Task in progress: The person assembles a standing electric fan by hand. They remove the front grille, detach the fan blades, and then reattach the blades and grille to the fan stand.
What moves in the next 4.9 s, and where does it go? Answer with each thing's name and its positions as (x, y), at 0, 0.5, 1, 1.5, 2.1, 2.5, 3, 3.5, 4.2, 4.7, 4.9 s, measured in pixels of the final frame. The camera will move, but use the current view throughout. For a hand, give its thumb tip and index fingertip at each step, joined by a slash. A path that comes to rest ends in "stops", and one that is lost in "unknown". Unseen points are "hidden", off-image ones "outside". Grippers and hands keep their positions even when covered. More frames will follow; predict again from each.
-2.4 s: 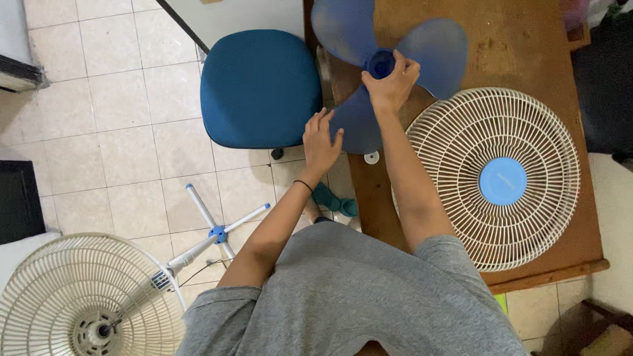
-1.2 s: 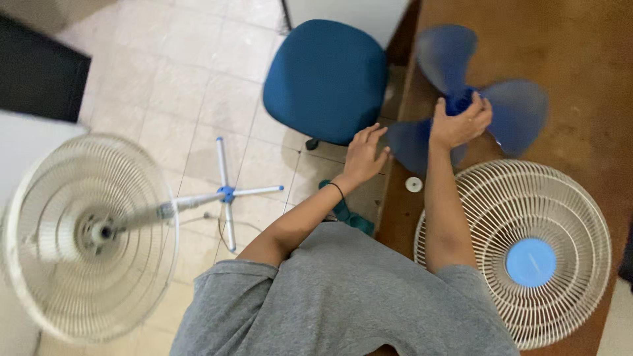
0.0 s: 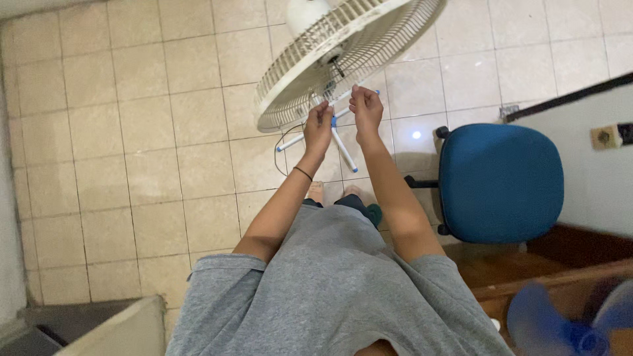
white rear fan grille: (341, 54) (341, 54) (339, 45) (339, 42) (341, 42) (344, 40) (341, 42) stops
white plastic ring nut: (333, 58) (331, 62) (328, 54) (330, 50) (332, 50) (339, 44) (338, 46) (333, 49) (340, 46) (334, 54) (340, 48)
left hand: (329, 109)/(327, 104) (317, 79)/(307, 72) (320, 71)/(306, 60) (323, 68)/(308, 56) (323, 67)/(307, 55) (326, 65)/(310, 51) (324, 70)/(309, 59) stops
right hand: (357, 88)/(356, 91) (338, 51)/(332, 62) (335, 47)/(329, 47) (337, 44)/(334, 47) (333, 48)/(339, 56) (329, 52)/(350, 35) (331, 50)/(346, 42) (343, 45)/(338, 50) (334, 49)/(343, 44) (346, 48)/(336, 55) (330, 52)/(348, 44)

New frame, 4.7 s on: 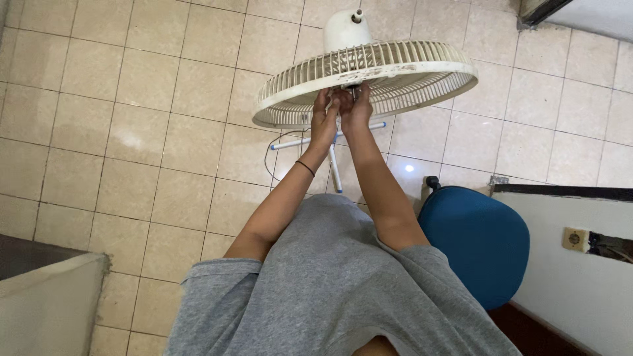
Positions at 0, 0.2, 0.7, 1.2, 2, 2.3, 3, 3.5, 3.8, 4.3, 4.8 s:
white plastic ring nut: (351, 87) (358, 84) (350, 86) (355, 90) (353, 94) (354, 93) (356, 94) (354, 93) (360, 92) (355, 96) (363, 117)
left hand: (336, 100)/(326, 84) (335, 101)/(326, 83) (336, 101)/(327, 86) (336, 103)/(327, 85) (335, 102)/(326, 86) (336, 102)/(328, 87) (337, 104)/(327, 87) (337, 102)/(329, 86) (336, 102)/(329, 84) (336, 103)/(328, 88) (341, 117)/(338, 99)
right hand: (364, 84)/(353, 85) (348, 83)/(367, 80) (359, 80)/(354, 84) (342, 90)/(365, 85) (361, 88)/(372, 88) (355, 85)/(363, 86) (353, 86)/(364, 87) (368, 86)/(360, 86) (348, 85)/(368, 80) (342, 102)/(365, 91) (348, 119)/(373, 112)

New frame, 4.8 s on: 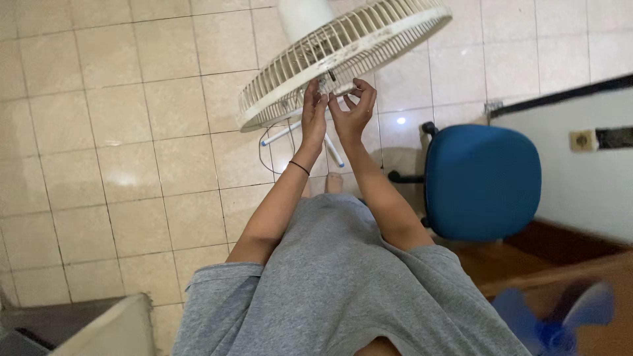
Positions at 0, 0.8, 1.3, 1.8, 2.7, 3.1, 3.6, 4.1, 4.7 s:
white plastic ring nut: (344, 89) (424, 197) (444, 304) (435, 339) (434, 333) stops
left hand: (323, 96)/(314, 79) (415, 194)/(419, 188) (442, 297)/(446, 294) (422, 317)/(434, 323) (413, 225)/(421, 220) (351, 164)/(351, 153) (257, 136)/(271, 112) (249, 111)/(264, 104) (260, 102)/(272, 95)
right hand: (330, 96)/(353, 81) (419, 197)/(447, 202) (444, 302)/(463, 322) (439, 334)/(451, 355) (437, 239)/(447, 242) (369, 159)/(372, 155) (334, 107)/(326, 94) (325, 79)/(326, 73) (339, 68)/(342, 70)

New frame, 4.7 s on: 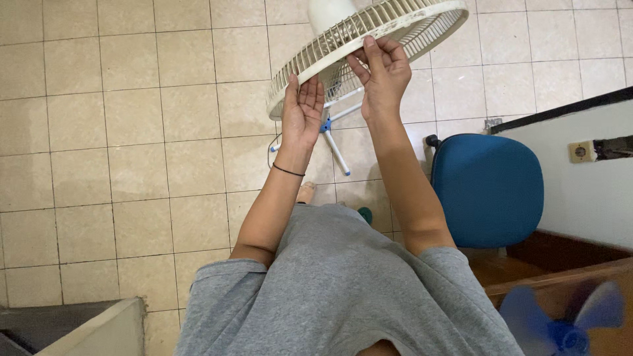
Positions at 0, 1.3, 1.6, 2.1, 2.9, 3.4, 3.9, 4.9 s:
white rear fan grille: (364, 51) (379, 76) (385, 95) (447, 141) outside outside outside outside
left hand: (291, 77)/(302, 73) (312, 108)/(323, 106) (329, 126)/(339, 123) (379, 163)/(386, 164) (590, 292)/(603, 260) outside outside (629, 355)/(624, 348)
right hand: (371, 41)/(372, 44) (388, 68)/(395, 60) (407, 93)/(415, 83) (465, 146)/(475, 138) (594, 287)/(611, 295) outside outside outside

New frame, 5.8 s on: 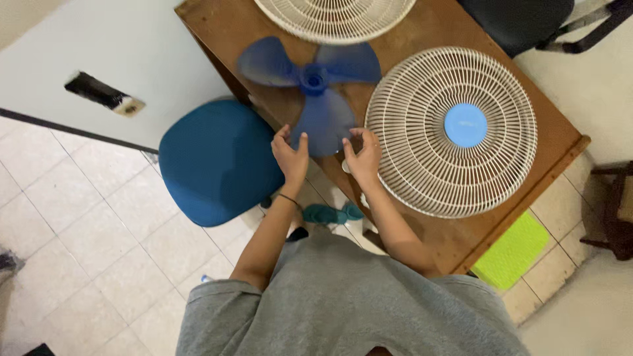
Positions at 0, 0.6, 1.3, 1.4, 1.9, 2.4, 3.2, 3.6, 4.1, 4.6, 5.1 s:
blue three-blade fan propeller: (314, 78) (314, 86) (291, 92) (290, 90) (289, 86) (286, 88) (286, 76) stops
white rear fan grille: (334, 8) (334, 8) (334, 8) (334, 8) (334, 8) (334, 8) (334, 8) (334, 8) outside outside outside
left hand: (304, 135)/(287, 126) (290, 145)/(287, 143) (254, 152)/(247, 149) (256, 154)/(247, 149) (249, 150)/(239, 144) (251, 149)/(236, 146) (295, 83)/(289, 80) (301, 46)/(292, 49) (306, 37)/(305, 39) (306, 43)/(304, 41) (310, 39)/(301, 36)
right hand: (346, 140)/(352, 133) (347, 141)/(350, 136) (302, 158)/(305, 156) (296, 158)/(299, 156) (291, 151)/(295, 151) (305, 145)/(306, 147) (331, 90)/(330, 92) (344, 55)/(343, 60) (344, 43)/(341, 52) (340, 46)/(343, 53) (345, 46)/(350, 50)

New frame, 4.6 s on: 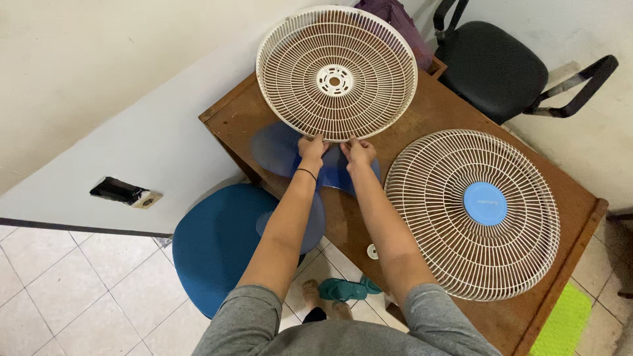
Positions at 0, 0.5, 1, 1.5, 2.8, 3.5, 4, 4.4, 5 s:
white rear fan grille: (335, 79) (341, 59) (339, 86) (318, 126) (254, 206) outside outside outside outside
left hand: (321, 135)/(318, 133) (325, 132)/(315, 129) (320, 173)/(309, 168) (304, 226)/(292, 216) (281, 308)/(266, 302) outside outside outside outside
right hand: (353, 136)/(355, 141) (358, 136)/(362, 138) (360, 176)/(364, 176) (345, 224)/(350, 220) (293, 239)/(290, 227) outside outside outside outside

